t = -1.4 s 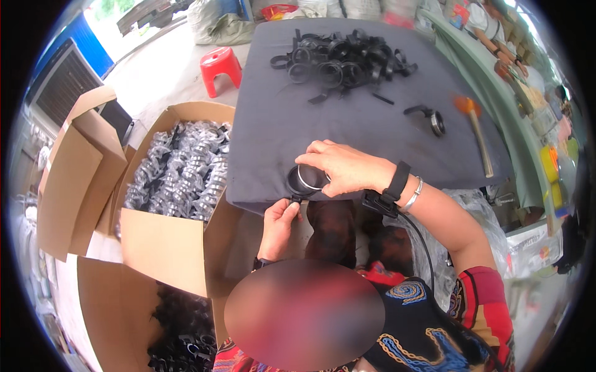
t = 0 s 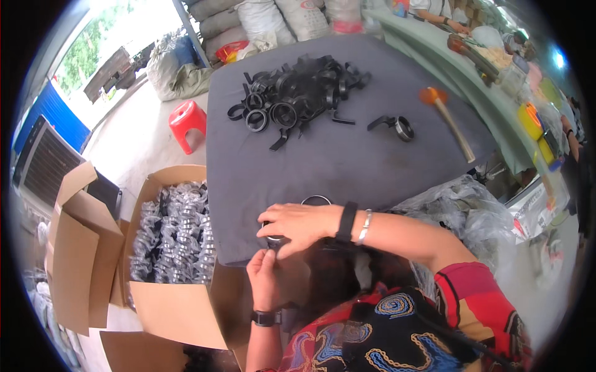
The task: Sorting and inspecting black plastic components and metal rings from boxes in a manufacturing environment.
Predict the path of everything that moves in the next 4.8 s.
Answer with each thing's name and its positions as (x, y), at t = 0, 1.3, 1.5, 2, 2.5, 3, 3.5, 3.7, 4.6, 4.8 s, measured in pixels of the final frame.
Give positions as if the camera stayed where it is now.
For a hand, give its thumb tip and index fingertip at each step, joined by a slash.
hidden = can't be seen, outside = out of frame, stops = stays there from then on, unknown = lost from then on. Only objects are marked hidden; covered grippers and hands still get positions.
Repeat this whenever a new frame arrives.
black plastic ring with handle: (275, 239) (393, 119) stops
shiny metal ring: (274, 231) (396, 119) stops
black plastic ring with handle: (283, 115) (262, 173) (261, 215) (282, 230) (290, 230) (290, 229) (289, 230) (288, 237) hidden hidden
shiny metal ring: (316, 203) (312, 212) (314, 215) (323, 209) (353, 191) (344, 198) (299, 225) (288, 232) hidden hidden
left hand: (273, 252)/(281, 257) (258, 192)/(262, 200) (252, 233)/(260, 246) (280, 252)/(286, 263) (287, 252)/(293, 264) (286, 252)/(292, 264) (287, 252)/(294, 263) (288, 253)/(295, 264) (287, 257)/(296, 263) (286, 259)/(295, 263)
right hand: (279, 251)/(263, 231) (318, 225)/(314, 192) (323, 231)/(310, 199) (332, 227)/(312, 183) (345, 190)/(361, 178) (362, 198)/(333, 194) (318, 227)/(286, 214) (308, 235)/(277, 224) (264, 247)/(255, 222) (262, 246)/(254, 220)

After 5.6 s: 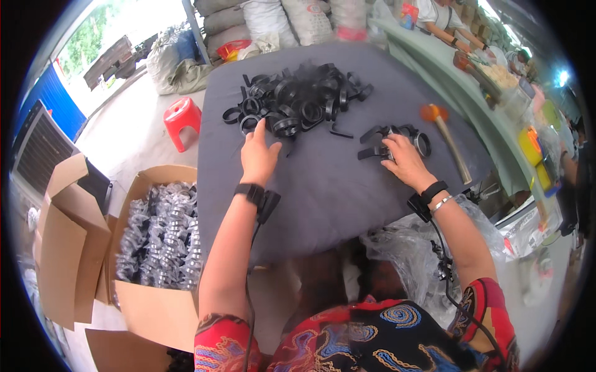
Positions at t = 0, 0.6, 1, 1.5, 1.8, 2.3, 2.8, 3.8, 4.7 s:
black plastic ring with handle: (382, 153) (399, 145) stops
shiny metal ring: (389, 153) (402, 146) stops
black plastic ring with handle: (286, 126) (327, 190) (301, 217) (262, 230) (262, 234) (263, 238) (277, 240) (283, 244) hidden
shiny metal ring: hidden hidden hidden hidden hidden (403, 201) (332, 182) (285, 241) hidden
left hand: (276, 143)/(265, 126) (318, 176)/(318, 188) (288, 233)/(301, 243) (269, 250)/(266, 254) (261, 255)/(263, 254) (265, 262)/(263, 264) (274, 265)/(279, 269) (280, 262)/(285, 267) (280, 266)/(283, 271)
right hand: (384, 164)/(384, 141) (337, 183)/(329, 177) (380, 219)/(377, 213) (429, 258)/(430, 258) (431, 261)/(433, 260) (414, 191)/(407, 191) (343, 188)/(341, 187) (304, 244)/(270, 235) (255, 255)/(246, 229)

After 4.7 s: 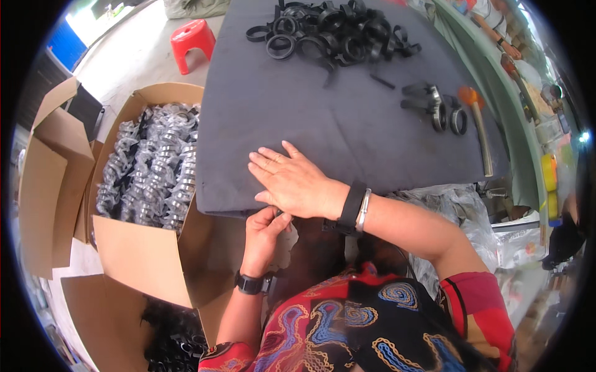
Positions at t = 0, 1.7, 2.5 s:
black plastic ring with handle: (312, 50) (326, 113) (303, 173)
left hand: (288, 215)/(291, 220) (295, 108)/(290, 130) (274, 190)/(276, 208)
right hand: (260, 196)/(253, 163) (439, 236)/(437, 239) (445, 239)/(448, 238)

